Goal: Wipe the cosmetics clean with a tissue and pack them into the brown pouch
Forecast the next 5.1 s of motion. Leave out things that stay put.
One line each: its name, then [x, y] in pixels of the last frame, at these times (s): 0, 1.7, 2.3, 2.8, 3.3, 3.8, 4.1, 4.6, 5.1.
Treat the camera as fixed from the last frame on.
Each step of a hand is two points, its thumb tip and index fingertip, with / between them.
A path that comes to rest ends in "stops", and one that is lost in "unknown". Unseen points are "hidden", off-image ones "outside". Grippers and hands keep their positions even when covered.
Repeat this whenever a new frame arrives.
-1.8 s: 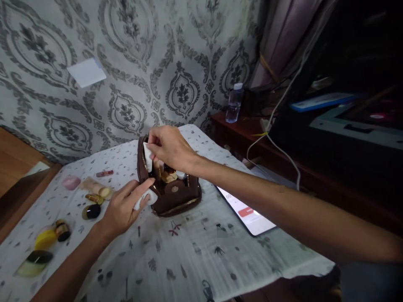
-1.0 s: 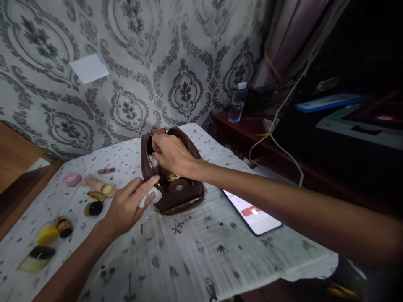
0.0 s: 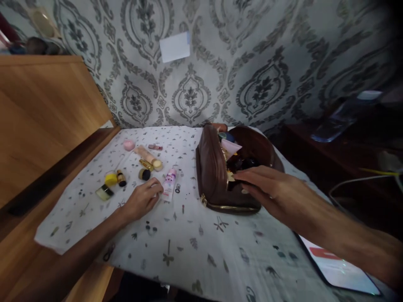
white tissue: [157, 193] hidden [144, 196] [142, 200] [142, 203] [140, 198] [145, 200] [144, 198] [142, 198]
pale pink bottle with yellow cap: [111, 179] hidden [154, 196] [149, 199] [149, 196] [147, 195] [150, 197] [149, 195] [145, 195]
right hand: [245, 181]/[229, 180] [149, 203]/[143, 199] [150, 202]/[153, 192] [143, 206]/[146, 195] [144, 202]/[148, 186] [142, 203]/[148, 186] [144, 206]/[149, 188] [141, 202]/[158, 192] [144, 198]/[151, 194]

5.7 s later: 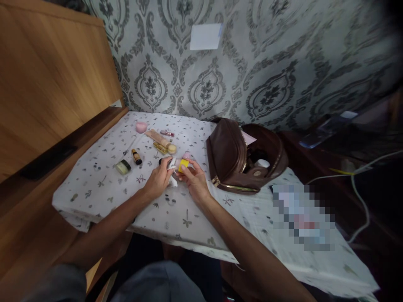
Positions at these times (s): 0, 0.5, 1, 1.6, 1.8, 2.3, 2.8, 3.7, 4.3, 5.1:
white tissue: [172, 174] [172, 173] [170, 176] [244, 189] [245, 187] [249, 188] hidden hidden hidden hidden
pale pink bottle with yellow cap: [182, 165] [178, 169] [177, 170] [299, 153] [304, 146] [284, 145] [264, 162] [254, 167] stops
left hand: [173, 168]/[173, 158] [172, 168]/[178, 159] [172, 165]/[177, 160] [246, 185]/[256, 165] [243, 188]/[255, 179] [238, 188]/[259, 178] [238, 187]/[263, 173] [233, 188]/[257, 179] stops
right hand: [181, 166]/[184, 161] [171, 175]/[177, 169] [174, 177]/[177, 168] [297, 154]/[298, 149] [310, 144]/[305, 135] [278, 150]/[276, 141] [261, 168]/[262, 168] [259, 169]/[256, 173] [253, 170]/[254, 176] unknown

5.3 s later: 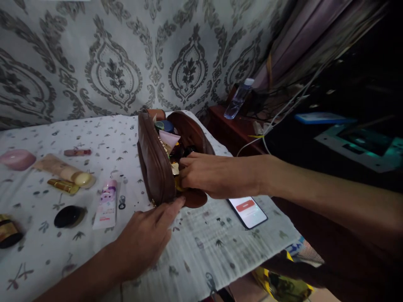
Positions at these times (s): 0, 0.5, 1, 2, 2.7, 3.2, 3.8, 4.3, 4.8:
white tissue: hidden hidden hidden [59, 179] [83, 231] [112, 237] [89, 251] [90, 261] hidden
small cream jar with gold lid: [84, 180] [84, 180] [84, 180] [82, 180] [124, 208] [121, 210] [118, 213] [119, 212] [115, 215]
left hand: [162, 224]/[184, 197] [165, 223]/[185, 197] [164, 224]/[185, 197] [61, 185]/[72, 171] [95, 237]/[97, 228] [113, 239]/[122, 212] [76, 234]/[101, 201] [75, 242]/[111, 212] unknown
right hand: [194, 188]/[197, 194] [193, 185]/[195, 197] [188, 176]/[194, 189] [175, 163]/[177, 171] [104, 238]/[98, 210] [109, 239]/[105, 225] [83, 260]/[100, 220] [81, 264]/[102, 223] [88, 260]/[98, 226]

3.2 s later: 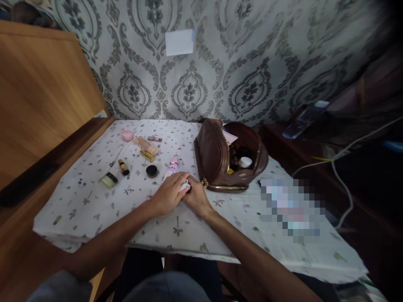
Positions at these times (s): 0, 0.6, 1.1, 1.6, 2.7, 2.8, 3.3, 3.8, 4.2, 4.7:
white tissue: [184, 185] [173, 187] [173, 191] hidden [215, 161] [215, 163] [214, 162] [214, 163] [213, 160] [187, 183]
small cream jar with gold lid: [183, 178] [181, 179] [182, 179] [180, 180] [256, 147] [271, 142] [337, 134] [253, 172] [251, 180] [191, 181]
left hand: [187, 185]/[191, 175] [175, 171]/[180, 164] [176, 174]/[183, 173] unknown
right hand: [178, 189]/[177, 181] [173, 187]/[178, 174] [176, 186]/[181, 175] [176, 188]/[180, 175] [263, 154]/[262, 141] [284, 149]/[280, 136] [368, 142]/[343, 130] [265, 178]/[263, 165] [259, 189]/[261, 174] [191, 185]/[191, 179]

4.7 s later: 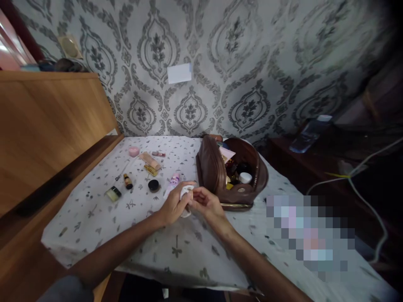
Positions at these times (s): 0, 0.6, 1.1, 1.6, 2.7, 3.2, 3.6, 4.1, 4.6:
white tissue: [185, 199] [185, 198] [185, 195] hidden [223, 175] stops
small cream jar with gold lid: [190, 197] [189, 198] [187, 199] [192, 198] [261, 196] [246, 174] [243, 177] hidden hidden
left hand: [190, 192]/[196, 186] [188, 196]/[186, 195] [186, 191]/[186, 200] unknown
right hand: [188, 201]/[190, 194] [192, 198]/[185, 202] [194, 197]/[192, 202] [185, 202]/[192, 202] [260, 206]/[261, 193] [246, 181]/[244, 170] [242, 182]/[241, 178] [220, 184]/[223, 179] [222, 184]/[220, 183]

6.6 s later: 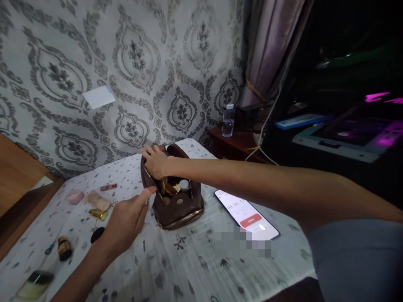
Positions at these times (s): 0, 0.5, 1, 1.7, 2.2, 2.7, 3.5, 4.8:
right hand: [154, 171]/[149, 167] [151, 172]/[150, 167] [152, 170]/[155, 171] [160, 184]/[160, 183] [164, 185]/[160, 185] [159, 190]/[156, 192] [153, 181]/[155, 181] [160, 176]/[159, 161]

